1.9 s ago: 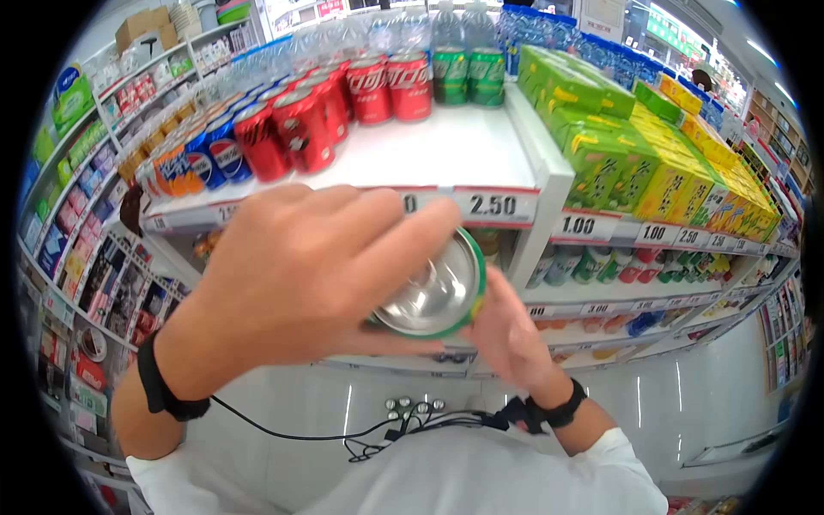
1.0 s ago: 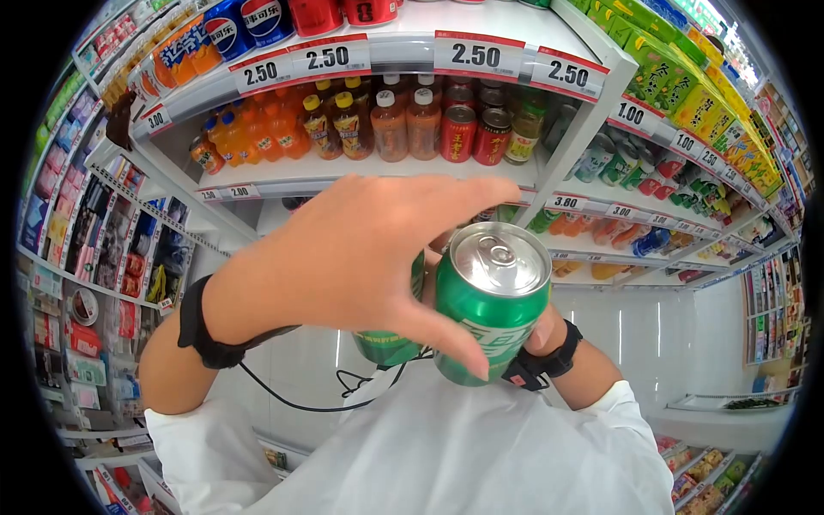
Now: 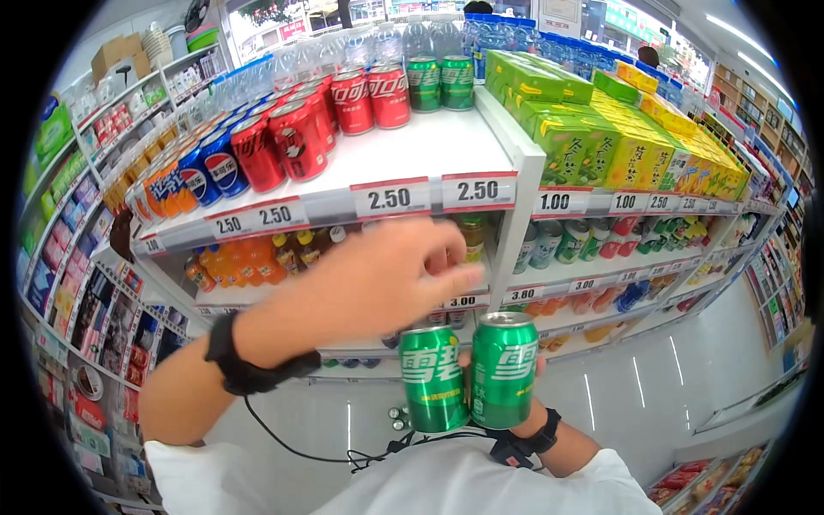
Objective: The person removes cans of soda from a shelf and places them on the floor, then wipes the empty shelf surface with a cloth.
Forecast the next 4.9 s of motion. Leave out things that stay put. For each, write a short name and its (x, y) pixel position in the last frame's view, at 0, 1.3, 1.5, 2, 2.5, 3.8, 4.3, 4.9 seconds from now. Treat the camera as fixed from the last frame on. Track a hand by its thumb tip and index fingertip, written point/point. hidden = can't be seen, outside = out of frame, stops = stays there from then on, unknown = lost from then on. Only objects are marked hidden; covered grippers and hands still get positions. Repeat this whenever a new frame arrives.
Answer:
green Sprite can: (433, 379) (533, 313) (531, 315) (533, 316) (523, 317) (513, 325) stops
green Sprite can: (503, 370) (578, 309) (577, 311) (579, 310) (570, 310) (561, 320) (563, 323) (558, 327)
red Coca-Cola can: (390, 98) (390, 102) (392, 98) (408, 105) (421, 114) (420, 116) (423, 113) (434, 109)
red Coca-Cola can: (354, 103) (354, 103) (354, 103) (354, 103) (354, 103) (354, 103) (384, 119) (387, 128)
left hand: (463, 271)/(448, 263) (408, 81)/(354, 73) (404, 84)/(363, 82) (418, 87)/(381, 87) (431, 110)/(391, 78) (422, 75)/(410, 79) (433, 87)/(423, 79) (451, 90)/(406, 82)
right hand: (560, 354)/(471, 342) (605, 298)/(552, 293) (604, 305)/(549, 299) (610, 302)/(557, 293) (599, 301)/(551, 287) (592, 311)/(537, 301) (596, 314)/(541, 300) (588, 316)/(534, 304)

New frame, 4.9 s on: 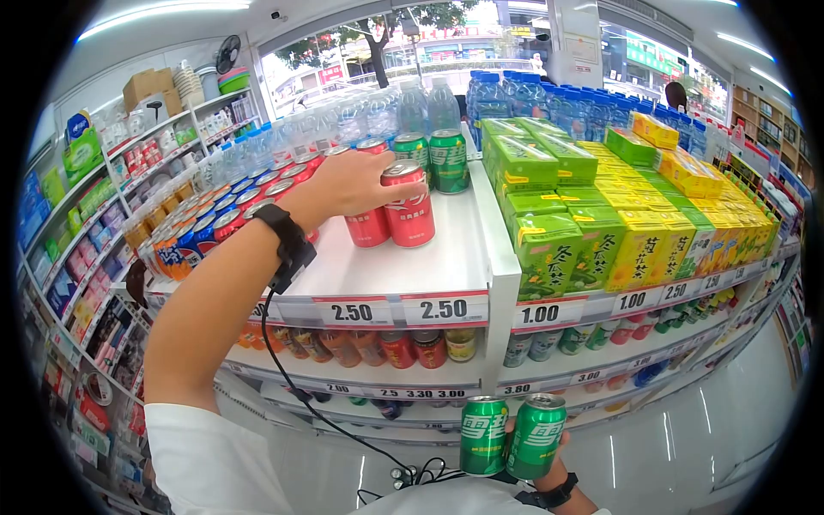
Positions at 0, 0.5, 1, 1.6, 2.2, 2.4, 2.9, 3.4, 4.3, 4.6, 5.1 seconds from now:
green Sprite can: (484, 436) (483, 438) (480, 439) (418, 491) outside outside (384, 495) (391, 487) (387, 492) (385, 493) (368, 492)
green Sprite can: (536, 438) (536, 437) (533, 430) (455, 485) outside outside (394, 485) (403, 483) (399, 488) (396, 490) (379, 493)
red Coca-Cola can: (408, 206) (410, 205) (399, 194) (252, 463) outside outside (361, 492) (378, 471) stops
red Coca-Cola can: (367, 221) (369, 222) (358, 252) (256, 500) outside outside (361, 504) hidden hidden (364, 474) (364, 474)
left hand: (419, 188)/(381, 173) (417, 206)/(404, 161) (403, 228)/(392, 152) (260, 485)/(227, 441) outside outside (361, 497)/(354, 485) (377, 475)/(373, 464) (376, 476)/(371, 462) (376, 487)/(375, 475) (368, 496)/(366, 485)
right hand: (570, 430)/(515, 411) (572, 428)/(511, 416) (568, 415)/(503, 414) (482, 471)/(427, 481) outside outside (403, 484)/(386, 482) (415, 481)/(397, 477) (412, 486)/(391, 483) (400, 488)/(389, 485) (381, 500)/(374, 487)

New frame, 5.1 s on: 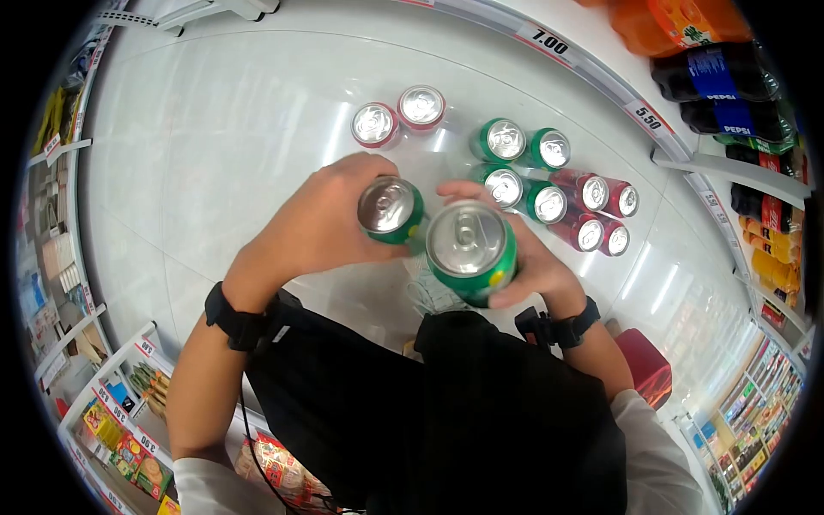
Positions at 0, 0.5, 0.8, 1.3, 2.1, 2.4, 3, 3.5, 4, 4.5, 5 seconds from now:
green Sprite can: (391, 212) (366, 188) (378, 187) (385, 188) (381, 174) (381, 174) (381, 174) (381, 174) hidden hidden hidden
green Sprite can: (471, 250) (424, 177) (426, 164) (426, 164) (435, 161) (435, 161) (435, 161) (435, 161) hidden hidden hidden
left hand: (399, 244)/(396, 181) (359, 207)/(364, 161) (368, 204)/(376, 160) (377, 213)/(388, 158) (217, 401)/(187, 361) unknown
right hand: (482, 304)/(440, 199) (423, 198)/(429, 146) (436, 182)/(435, 137) (440, 174)/(431, 136) (508, 235)/(511, 206) unknown

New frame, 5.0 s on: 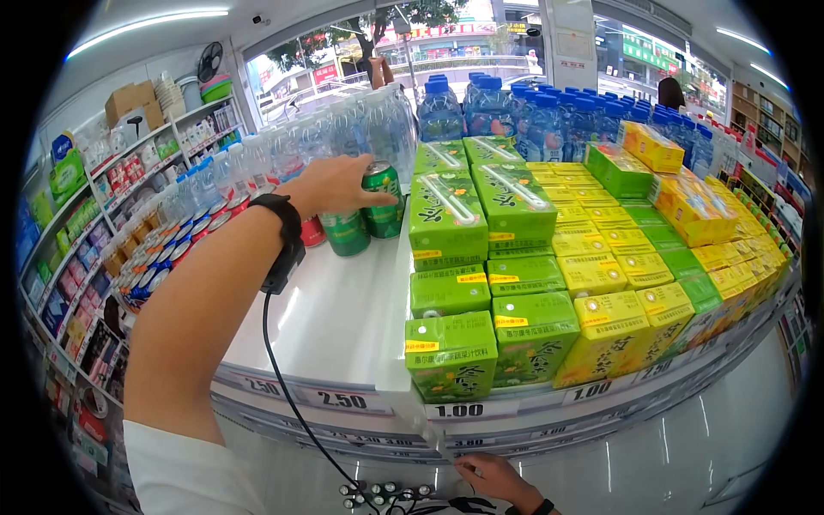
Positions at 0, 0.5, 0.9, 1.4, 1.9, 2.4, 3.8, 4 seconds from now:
green Sprite can: (345, 228) (302, 257) (186, 482) outside outside outside outside outside
green Sprite can: (381, 201) (336, 214) (170, 454) outside outside outside outside outside
left hand: (391, 198)/(365, 167) (355, 213)/(328, 165) (226, 454)/(160, 332) outside outside unknown
right hand: (459, 467)/(458, 460) (442, 484)/(443, 476) outside/(366, 501) outside outside outside outside outside

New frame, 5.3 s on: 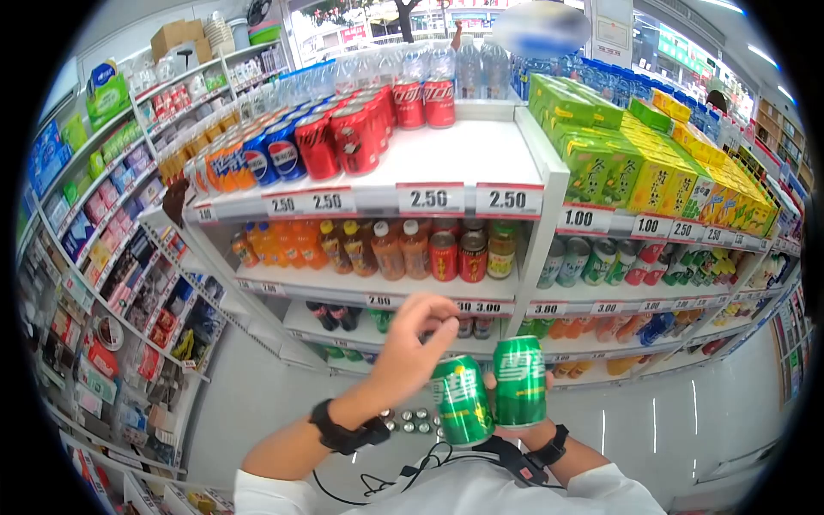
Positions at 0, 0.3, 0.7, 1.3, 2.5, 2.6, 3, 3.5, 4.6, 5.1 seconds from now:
green Sprite can: (461, 402) (527, 363) hidden hidden hidden hidden hidden hidden hidden (578, 331)
green Sprite can: (519, 381) (578, 357) hidden hidden hidden hidden hidden hidden hidden (613, 334)
red Coca-Cola can: (439, 104) (439, 104) (439, 104) (444, 108) (459, 114) (458, 114) (457, 114) (464, 113) (469, 111) (473, 110)
red Coca-Cola can: (408, 107) (408, 107) (408, 107) (408, 107) (408, 107) (408, 107) (408, 107) (429, 118) (426, 123) (429, 126)
left hand: (453, 320)/(455, 309) (444, 59)/(433, 57) (451, 66)/(421, 67) (467, 86)/(428, 76) (473, 100)/(441, 95) (473, 101)/(442, 95) (467, 99)/(437, 90) (474, 86)/(458, 90) (484, 93)/(455, 90) (490, 108)/(463, 85)
right hand: (553, 369)/(483, 378) (613, 355)/(552, 344) unknown

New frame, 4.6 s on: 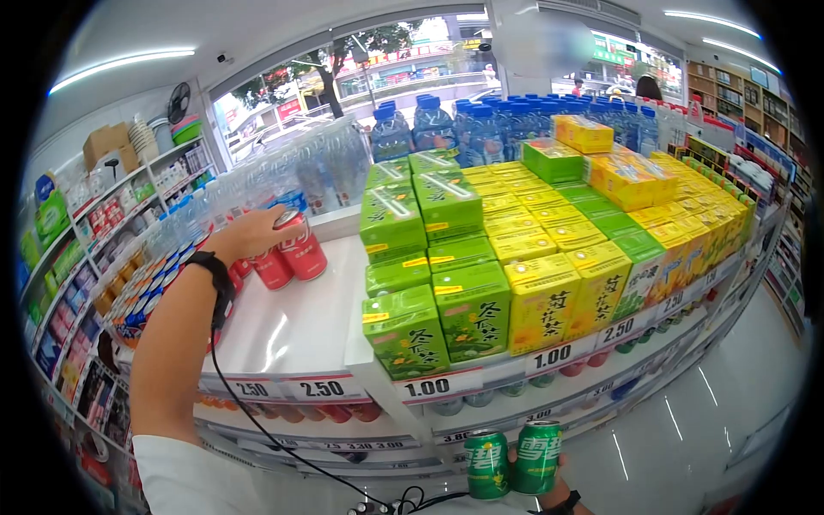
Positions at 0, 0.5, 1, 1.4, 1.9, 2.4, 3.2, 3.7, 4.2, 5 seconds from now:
green Sprite can: hidden (486, 468) (473, 479) (428, 508) outside outside outside outside outside outside
green Sprite can: hidden (534, 463) (524, 472) (478, 499) outside outside (353, 514) (356, 514) outside outside
red Coca-Cola can: (300, 246) (300, 247) (291, 253) (153, 307) outside outside outside outside outside outside
red Coca-Cola can: (270, 265) (271, 273) (249, 290) (134, 392) outside outside outside hidden hidden outside
left hand: (301, 225)/(283, 223) (307, 247)/(287, 216) (297, 260)/(278, 218) (149, 338)/(124, 251) outside outside outside outside/(332, 511) outside/(334, 511) outside

